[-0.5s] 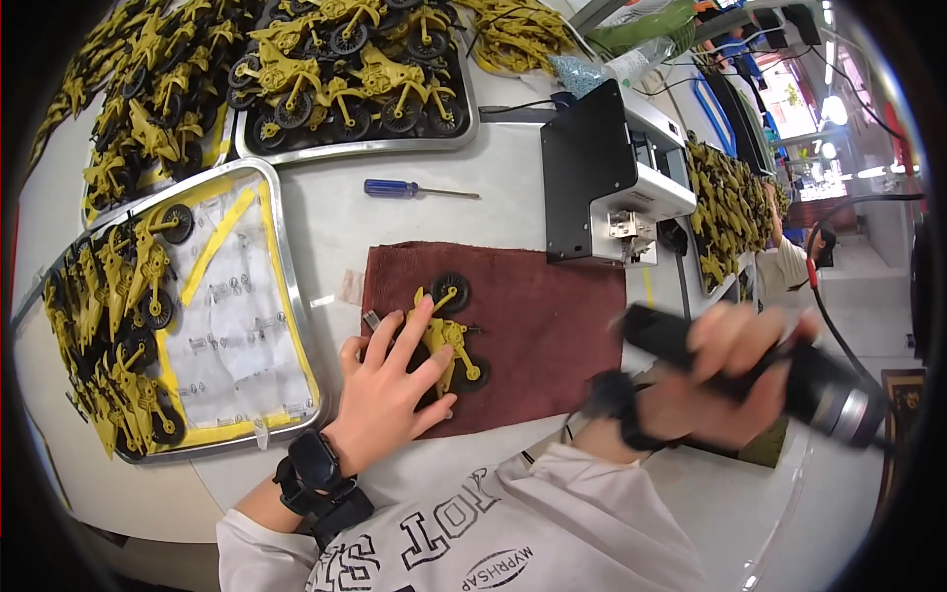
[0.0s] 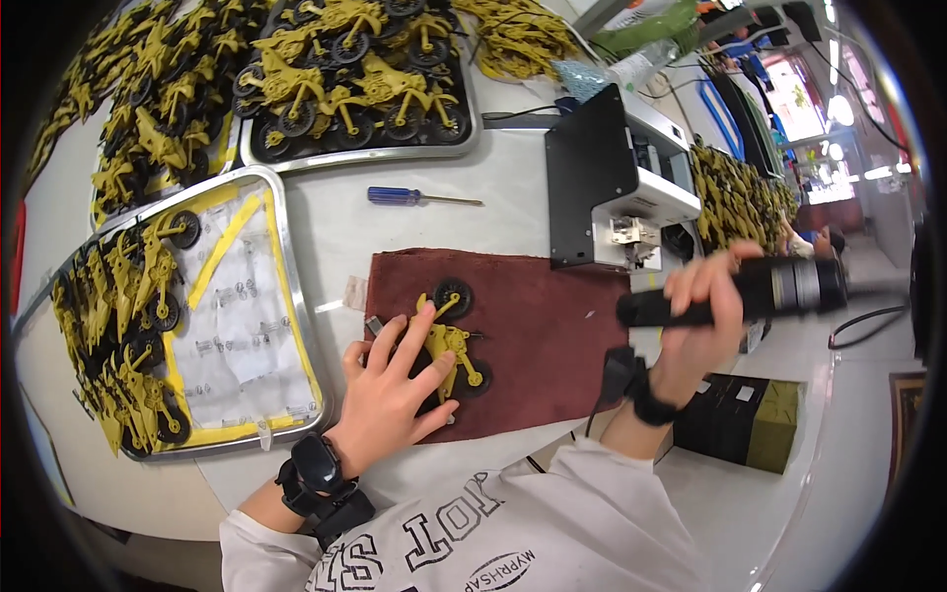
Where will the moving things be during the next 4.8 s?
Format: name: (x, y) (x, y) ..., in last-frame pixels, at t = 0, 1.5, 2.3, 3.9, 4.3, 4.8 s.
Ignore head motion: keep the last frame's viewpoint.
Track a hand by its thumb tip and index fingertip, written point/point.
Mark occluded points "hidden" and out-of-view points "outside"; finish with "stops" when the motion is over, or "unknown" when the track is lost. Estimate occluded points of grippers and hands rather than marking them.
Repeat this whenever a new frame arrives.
black electric screwdriver: (735, 296) (722, 359) (638, 298) stops
yellow toy motorcycle: (442, 343) (451, 342) (463, 358) (420, 343) (457, 341) (452, 343)
left hand: (446, 405)/(443, 359) (454, 407)/(453, 363) (457, 418)/(458, 331) (446, 397)/(369, 293) (424, 412)/(426, 316) (435, 394)/(466, 314)
right hand: (716, 267)/(739, 233) (740, 381)/(784, 259) (603, 282)/(630, 238) (607, 289)/(634, 240) (619, 283)/(640, 240) (623, 277)/(643, 239)

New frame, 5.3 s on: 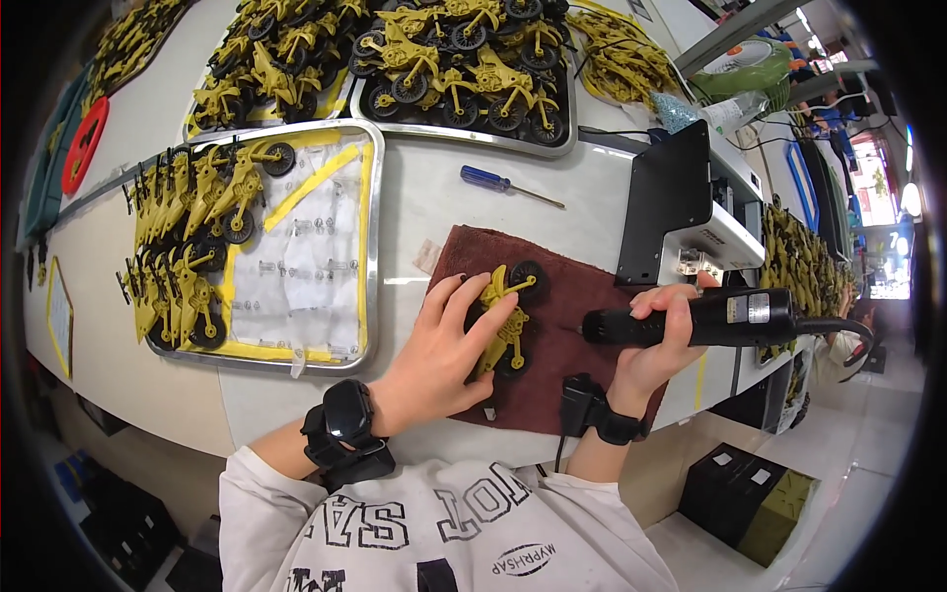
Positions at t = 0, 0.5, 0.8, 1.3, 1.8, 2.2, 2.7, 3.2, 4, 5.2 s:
black electric screwdriver: (692, 321) (706, 361) (820, 364) (778, 341) (804, 300) (768, 336) (614, 441) (580, 432) (562, 431) (812, 315)
yellow toy motorcycle: (500, 321) (501, 323) (495, 329) (499, 335) (501, 340) (505, 337) (513, 340) (515, 339) (519, 341) (508, 343)
left hand: (481, 370)/(517, 298) (475, 376)/(499, 300) (469, 381)/(487, 299) (477, 388)/(493, 316) (468, 401)/(497, 353) (473, 399)/(498, 354) (479, 400)/(500, 357) (479, 402)/(504, 358) (483, 402)/(509, 363) (473, 401)/(498, 361)
right hand: (681, 296)/(703, 268) (710, 350)/(741, 305) (853, 351)/(856, 320) (790, 316)/(808, 290) (829, 274)/(826, 248) (817, 361)/(799, 287) (614, 529)/(650, 412) (583, 562)/(630, 401) (530, 458)/(552, 423) (865, 327)/(845, 275)

